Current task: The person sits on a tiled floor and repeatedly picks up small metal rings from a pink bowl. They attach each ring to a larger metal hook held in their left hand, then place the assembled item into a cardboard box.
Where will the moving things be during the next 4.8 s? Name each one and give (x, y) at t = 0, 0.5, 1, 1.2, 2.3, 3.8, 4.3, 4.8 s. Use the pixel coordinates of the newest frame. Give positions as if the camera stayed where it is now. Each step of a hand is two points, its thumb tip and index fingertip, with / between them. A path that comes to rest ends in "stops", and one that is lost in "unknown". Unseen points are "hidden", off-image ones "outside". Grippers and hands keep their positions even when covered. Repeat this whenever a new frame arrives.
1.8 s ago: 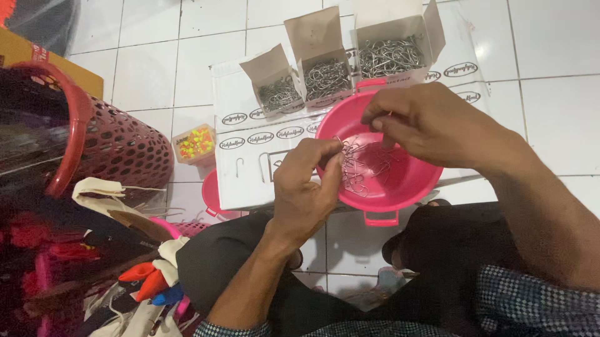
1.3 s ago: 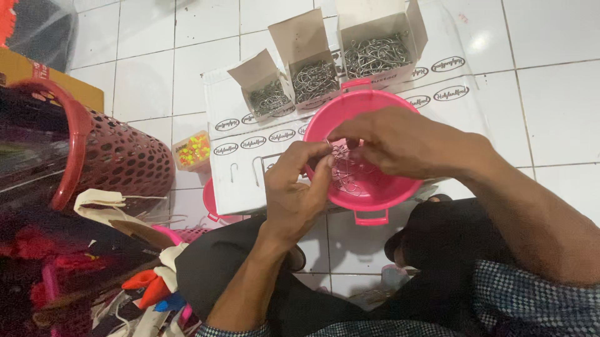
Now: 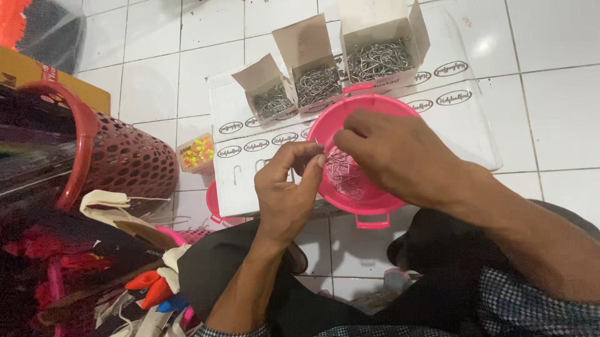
large silver fishing hook: (320, 146) (301, 132) (296, 138) (205, 118) (224, 134) (316, 155) (317, 153) (313, 151)
small silver fishing hook: (331, 148) (321, 151) (310, 155) (314, 125) hidden hidden hidden hidden
left hand: (319, 156)/(321, 152) (305, 148)/(303, 140) (298, 151)/(298, 145) (213, 132)/(211, 127) (229, 148)/(226, 146) (307, 159)/(315, 152) (314, 159)/(314, 155) (307, 156)/(310, 154)
right hand: (358, 147)/(357, 146) (334, 146)/(335, 148) (318, 154)/(327, 162) (324, 130)/(328, 136) (341, 141)/(356, 153) (358, 135)/(344, 134) (337, 144)/(328, 146) (344, 135)/(335, 131)

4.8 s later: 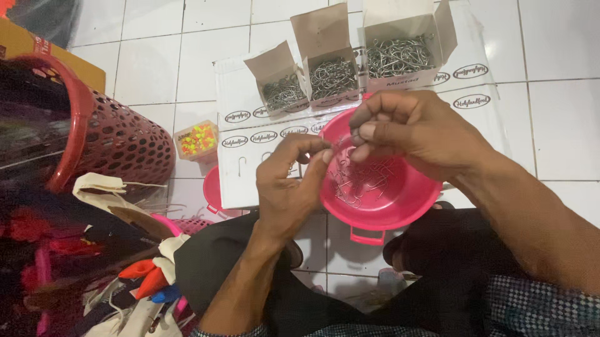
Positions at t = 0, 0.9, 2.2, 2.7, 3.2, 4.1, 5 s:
large silver fishing hook: (331, 146) (329, 146) (199, 109) (207, 112) (322, 184) (291, 155) (294, 152)
small silver fishing hook: (350, 139) (336, 155) (318, 106) hidden hidden hidden hidden
left hand: (325, 151)/(328, 149) (323, 147)/(325, 148) (209, 123)/(209, 120) (213, 127)/(218, 126) (317, 187)/(325, 188) (282, 160)/(294, 161) (287, 160)/(291, 160)
right hand: (363, 132)/(353, 126) (344, 152)/(334, 165) (330, 108)/(328, 111) (292, 80)/(297, 88) (383, 183)/(371, 168) (349, 144)/(344, 144) (365, 144)/(360, 147)

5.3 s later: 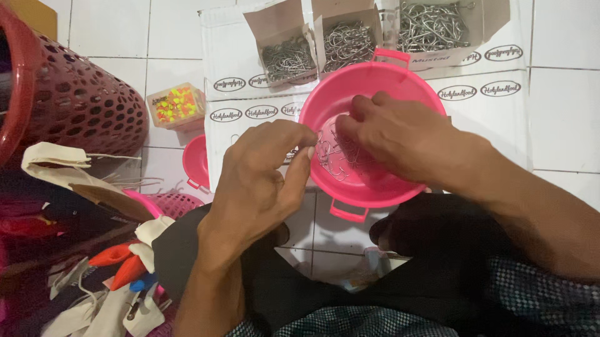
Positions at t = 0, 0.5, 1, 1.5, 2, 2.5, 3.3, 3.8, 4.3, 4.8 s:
large silver fishing hook: (316, 140) (314, 140) (316, 131) (322, 119) (306, 113) (311, 111) (341, 110) (329, 108) (326, 108) (320, 110)
small silver fishing hook: hidden hidden hidden hidden hidden hidden (358, 133) (345, 120) (340, 118) (335, 117)
left hand: (304, 152)/(313, 145) (304, 152)/(312, 143) (301, 147)/(312, 137) (309, 131)/(314, 128) (297, 128)/(300, 124) (302, 127)/(307, 123) (344, 130)/(344, 123) (338, 124)/(336, 119) (335, 128)/(334, 117) (333, 128)/(330, 119)
right hand: (380, 144)/(355, 128) (381, 136)/(371, 137) (367, 149)/(362, 144) (361, 128)/(352, 129) (390, 132)/(380, 139) (399, 134)/(368, 139) (367, 117)/(360, 123) (359, 119)/(353, 100) (352, 123)/(354, 116) (347, 129)/(345, 112)

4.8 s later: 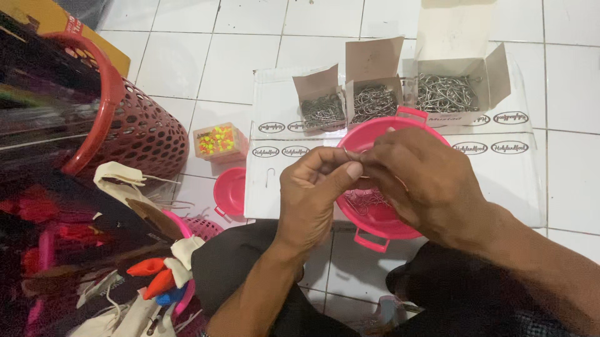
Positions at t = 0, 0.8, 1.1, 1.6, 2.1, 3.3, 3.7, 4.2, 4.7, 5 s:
large silver fishing hook: (348, 154) (329, 140) (250, 113) (237, 110) (352, 147) (343, 143) (345, 143) (341, 145) (331, 140) (334, 140)
small silver fishing hook: (360, 159) (359, 154) (378, 121) hidden hidden hidden hidden hidden hidden hidden
left hand: (358, 168)/(355, 161) (338, 154)/(339, 150) (260, 128)/(258, 124) (246, 125)/(246, 119) (353, 159)/(354, 157) (342, 153)/(342, 153) (343, 154)/(343, 153) (343, 161)/(343, 157) (333, 155)/(333, 150) (340, 158)/(336, 151)
right hand: (369, 169)/(369, 156) (377, 159)/(376, 162) (393, 127)/(389, 127) (330, 94)/(336, 107) (373, 177)/(360, 170) (385, 168)/(377, 171) (388, 166)/(374, 163) (368, 161)/(362, 155) (377, 154)/(370, 163) (359, 166)/(354, 169)

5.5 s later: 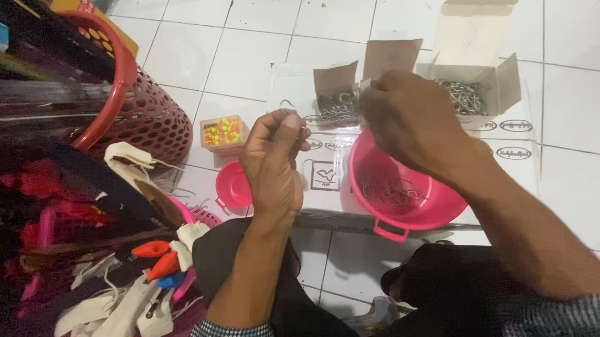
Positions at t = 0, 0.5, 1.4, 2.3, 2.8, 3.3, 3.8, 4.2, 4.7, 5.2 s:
large silver fishing hook: (287, 105) (277, 103) (370, 144) (370, 144) (369, 146) (370, 147) stops
left hand: (294, 118)/(290, 116) (283, 116)/(281, 115) (367, 154)/(369, 154) (365, 154)/(365, 154) (365, 155)/(364, 156) (364, 157)/(366, 156) (368, 156)/(367, 158) (367, 157)/(368, 158) (366, 156)/(369, 159) (371, 155)/(371, 156)
right hand: (379, 102)/(395, 124) (355, 95)/(358, 98) (379, 186)/(364, 186) (404, 169)/(401, 169) (375, 195)/(376, 193) (359, 180)/(359, 173) (384, 174)/(384, 174) (373, 183)/(377, 180) (396, 174)/(394, 175) (361, 180)/(372, 184)

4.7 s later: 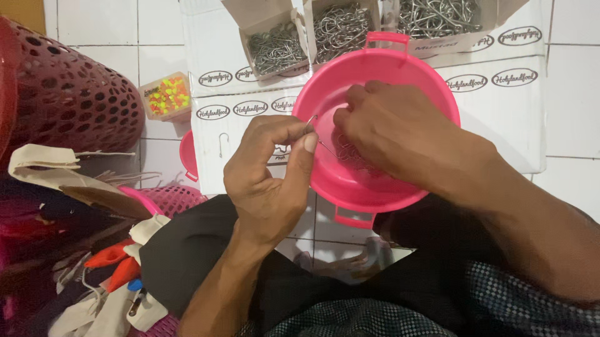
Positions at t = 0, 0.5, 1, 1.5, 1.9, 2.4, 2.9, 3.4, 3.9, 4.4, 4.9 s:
large silver fishing hook: (311, 121) (314, 119) (311, 119) (324, 123) (328, 125) (321, 114) (337, 122) (326, 114) (307, 109) (335, 127) (336, 133)
silver fishing hook: hidden hidden (344, 136) (338, 116) (337, 120) (344, 131) (343, 132) (350, 106) (333, 120) (360, 15) hidden
left hand: (305, 135)/(310, 138) (311, 134)/(312, 132) (305, 137)/(309, 133) (321, 142)/(322, 135) (329, 141)/(330, 139) (318, 130)/(320, 122) (330, 134)/(332, 126) (317, 132)/(321, 121) (307, 119)/(308, 116) (328, 137)/(336, 127) (326, 146)/(332, 136)
right hand: (364, 133)/(363, 132) (322, 145)/(337, 147) (353, 129)/(335, 128) (353, 106)/(337, 99) (349, 112)/(332, 112) (353, 136)/(354, 141) (348, 140)/(350, 149) (372, 101)/(370, 98) (349, 132)/(349, 141) (402, 30)/(395, 27) (401, 8)/(400, 35)

